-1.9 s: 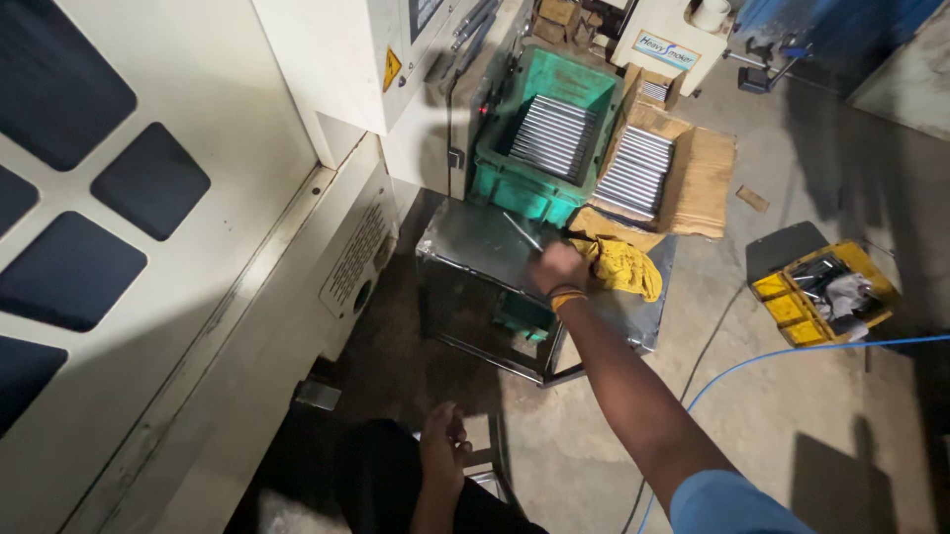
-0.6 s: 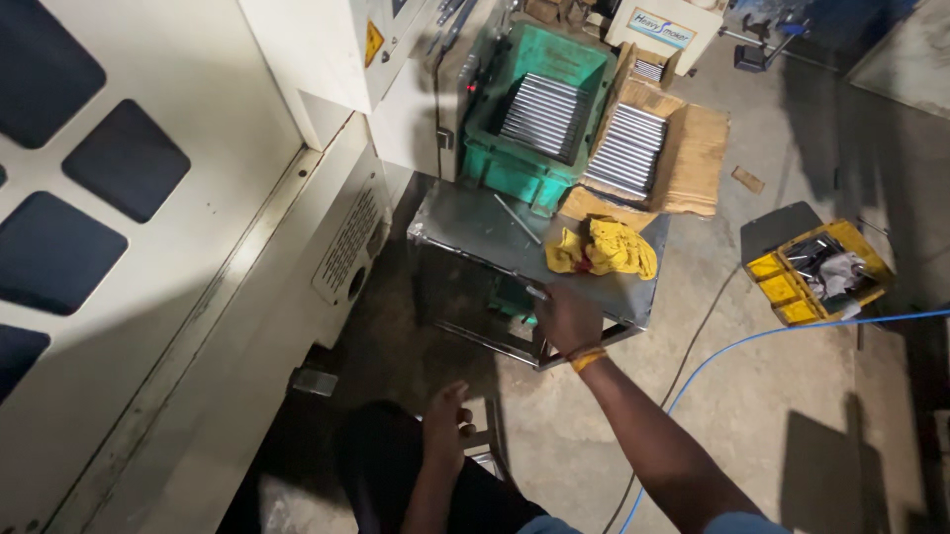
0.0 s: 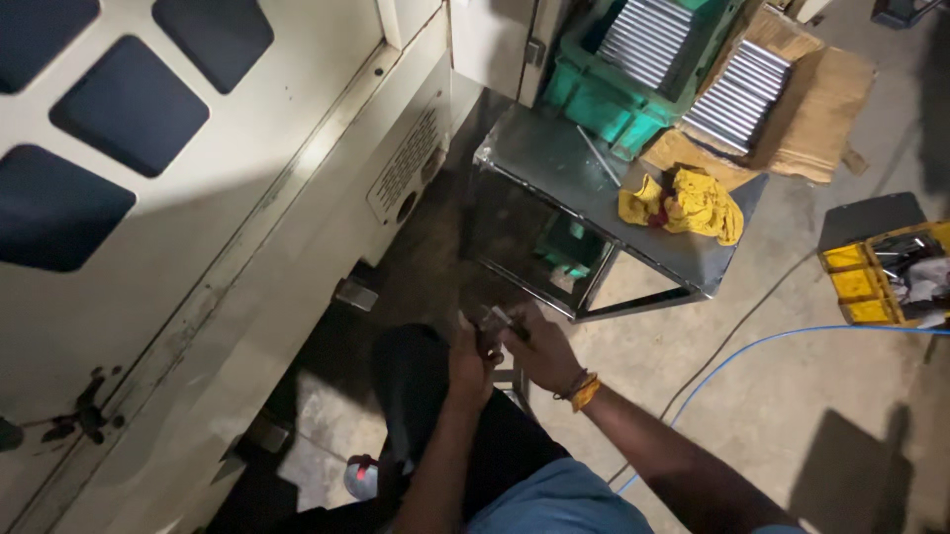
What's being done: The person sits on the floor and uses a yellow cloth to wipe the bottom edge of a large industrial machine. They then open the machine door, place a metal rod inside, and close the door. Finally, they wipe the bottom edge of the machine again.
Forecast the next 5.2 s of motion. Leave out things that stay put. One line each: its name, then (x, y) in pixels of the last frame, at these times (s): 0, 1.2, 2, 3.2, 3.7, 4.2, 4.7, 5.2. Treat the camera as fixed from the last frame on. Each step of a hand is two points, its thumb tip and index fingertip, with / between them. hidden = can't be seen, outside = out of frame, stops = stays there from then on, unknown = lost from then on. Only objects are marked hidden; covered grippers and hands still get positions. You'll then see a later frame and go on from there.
shiny metal rod: (506, 320) (556, 285) (570, 219) hidden hidden hidden hidden hidden
shiny metal rod: (598, 156) (598, 156) (581, 179) (505, 353) stops
left hand: (464, 322)/(487, 323) (466, 319)/(485, 341) (467, 315)/(479, 347) (480, 318)/(485, 345) (480, 322)/(492, 322) (484, 323)/(498, 329) stops
right hand: (503, 335)/(507, 318) (527, 293)/(537, 296) (559, 203)/(568, 195) (513, 364)/(522, 350) (510, 362)/(511, 351) (508, 353)/(516, 361) (511, 353)/(522, 365) (512, 349)/(512, 344)

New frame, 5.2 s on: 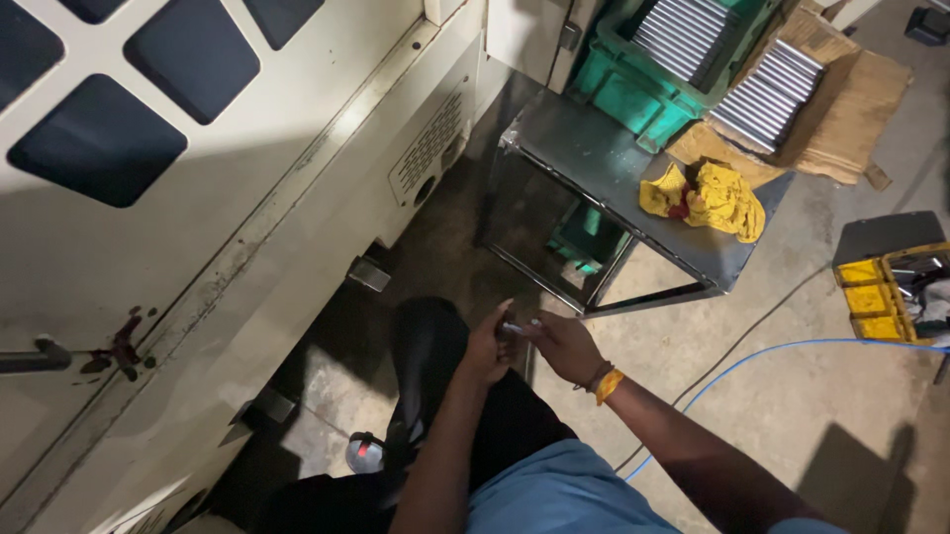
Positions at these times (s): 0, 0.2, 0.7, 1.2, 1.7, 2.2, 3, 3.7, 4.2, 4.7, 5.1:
shiny metal rod: hidden hidden (541, 293) (564, 254) (593, 249) outside hidden hidden hidden hidden hidden
shiny metal rod: (517, 329) (515, 327) (519, 309) (535, 276) (614, 221) outside hidden hidden hidden hidden hidden
yellow cloth with red stripe: (704, 199) (704, 199) (704, 199) (704, 199) (704, 199) (704, 199) (704, 199) (704, 199) (704, 199) (684, 185) (653, 217)
left hand: (499, 308)/(514, 313) (500, 306)/(509, 320) (497, 297)/(510, 305) (495, 300)/(513, 323) (488, 303)/(507, 319) (486, 301)/(504, 314) (483, 301)/(505, 314) (483, 291)/(514, 307) (483, 286)/(513, 304) (509, 306)/(520, 318) (522, 300)/(529, 303)
right hand: (526, 330)/(526, 326) (524, 331)/(529, 332) (517, 314)/(543, 320) (547, 260)/(548, 275) (603, 199)/(602, 204) outside outside (693, 8)/(689, 8) outside (684, 194)/(711, 163) (659, 233)/(664, 229)

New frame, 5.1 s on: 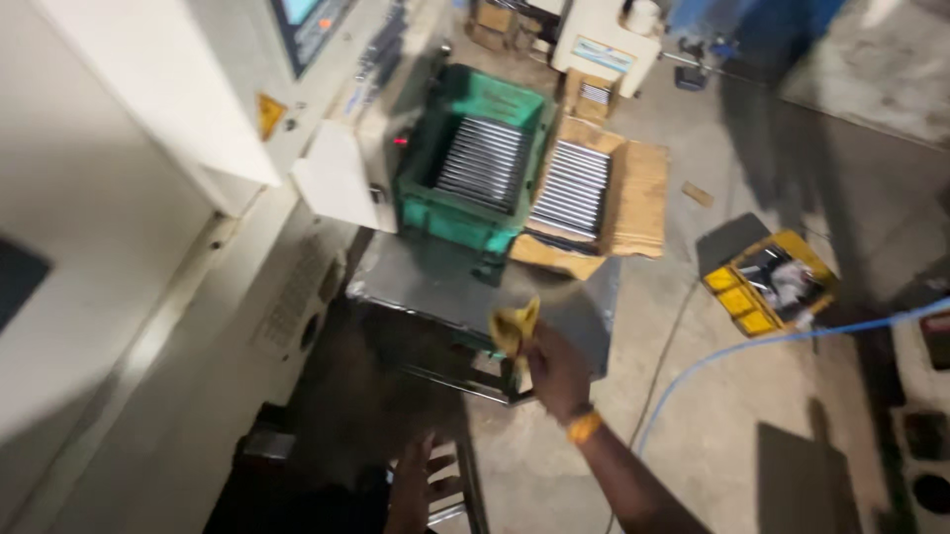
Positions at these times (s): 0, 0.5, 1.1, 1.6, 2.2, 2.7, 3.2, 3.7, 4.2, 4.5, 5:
yellow cloth with red stripe: (515, 329) (395, 468) outside outside outside outside outside outside outside outside outside
left hand: (425, 441)/(435, 437) (399, 489)/(400, 448) outside outside outside outside outside outside outside outside outside
right hand: (523, 346)/(527, 339) (420, 465)/(415, 442) outside outside outside outside outside outside outside outside outside

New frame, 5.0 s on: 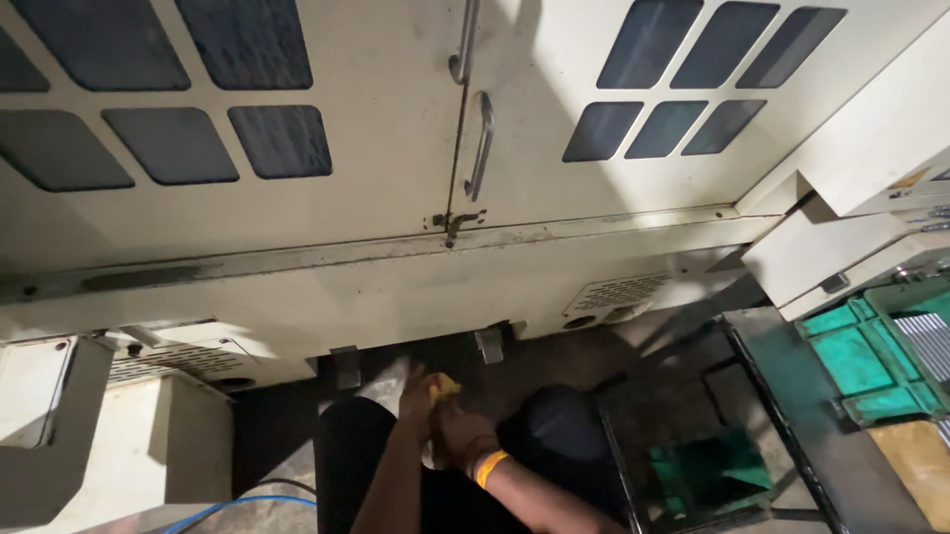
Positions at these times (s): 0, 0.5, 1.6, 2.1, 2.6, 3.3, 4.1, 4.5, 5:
yellow cloth with red stripe: (441, 392) (459, 397) (461, 402) (446, 390) (439, 390) (467, 380) (464, 366) (453, 372) (525, 375)
left hand: (441, 370)/(437, 352) (467, 388)/(466, 377) (467, 370)/(481, 382) (445, 371)/(455, 371) (441, 381)/(443, 372) (496, 409)/(486, 365) (471, 388)/(463, 363) (446, 372)/(465, 364) (527, 390)/(514, 356)
right hand: (430, 437)/(435, 419) (439, 431)/(456, 407) (443, 433)/(450, 420) (437, 421)/(447, 378) (436, 422)/(454, 371) (476, 380)/(478, 357) (477, 362)/(483, 331) (457, 410)/(473, 342) (547, 388)/(520, 318)

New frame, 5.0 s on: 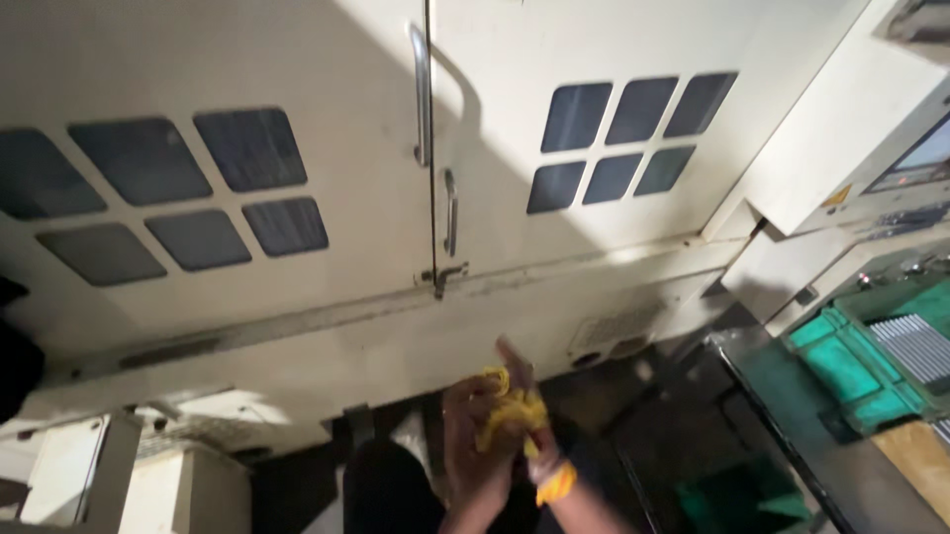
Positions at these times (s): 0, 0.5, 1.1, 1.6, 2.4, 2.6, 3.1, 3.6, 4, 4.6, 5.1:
yellow cloth with red stripe: (508, 409) (506, 444) (429, 429) (448, 431) (448, 429) (472, 417) (478, 433) (462, 432) (461, 428) (458, 441) (482, 443)
left hand: (511, 423)/(497, 392) (513, 423)/(529, 402) (422, 414)/(409, 398) (447, 418)/(433, 401) (457, 428)/(445, 410) (467, 436)/(458, 408) (458, 439)/(450, 416) (456, 445)/(477, 434) (445, 441)/(476, 433) (450, 443)/(470, 433) (457, 435)/(480, 435)
right hand: (527, 419)/(500, 358) (495, 477)/(478, 467) (500, 416)/(481, 423) (470, 426)/(459, 428) (470, 428)/(466, 427) (483, 418)/(472, 403) (480, 424)/(480, 409) (463, 432)/(467, 419) (456, 435)/(461, 426) (468, 442)/(463, 414) (455, 485)/(468, 425)

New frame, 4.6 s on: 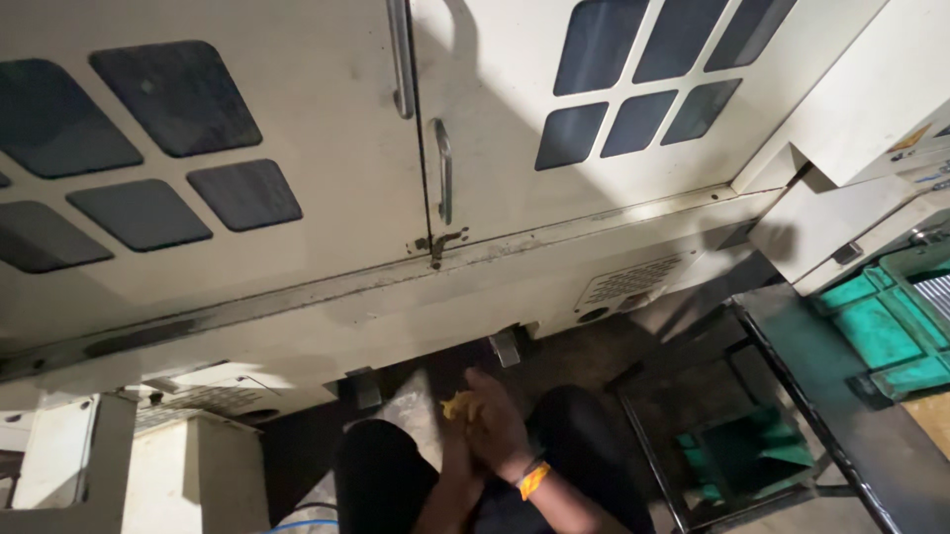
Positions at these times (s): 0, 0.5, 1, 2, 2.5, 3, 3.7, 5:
yellow cloth with red stripe: (463, 409) (488, 411) (488, 439) (474, 409) (471, 410) (467, 413) (470, 413) (647, 424)
left hand: (454, 409)/(475, 398) (461, 402)/(485, 400) (487, 412)/(488, 410) (465, 409)/(470, 402) (464, 412)/(485, 404) (448, 398)/(479, 390) (427, 401)/(468, 388) (653, 452)/(639, 392)
right hand: (473, 413)/(467, 385) (460, 458)/(473, 396) (488, 407)/(490, 383) (483, 401)/(480, 395) (485, 402)/(488, 402) (470, 405)/(470, 381) (458, 390)/(474, 367) (652, 432)/(676, 437)

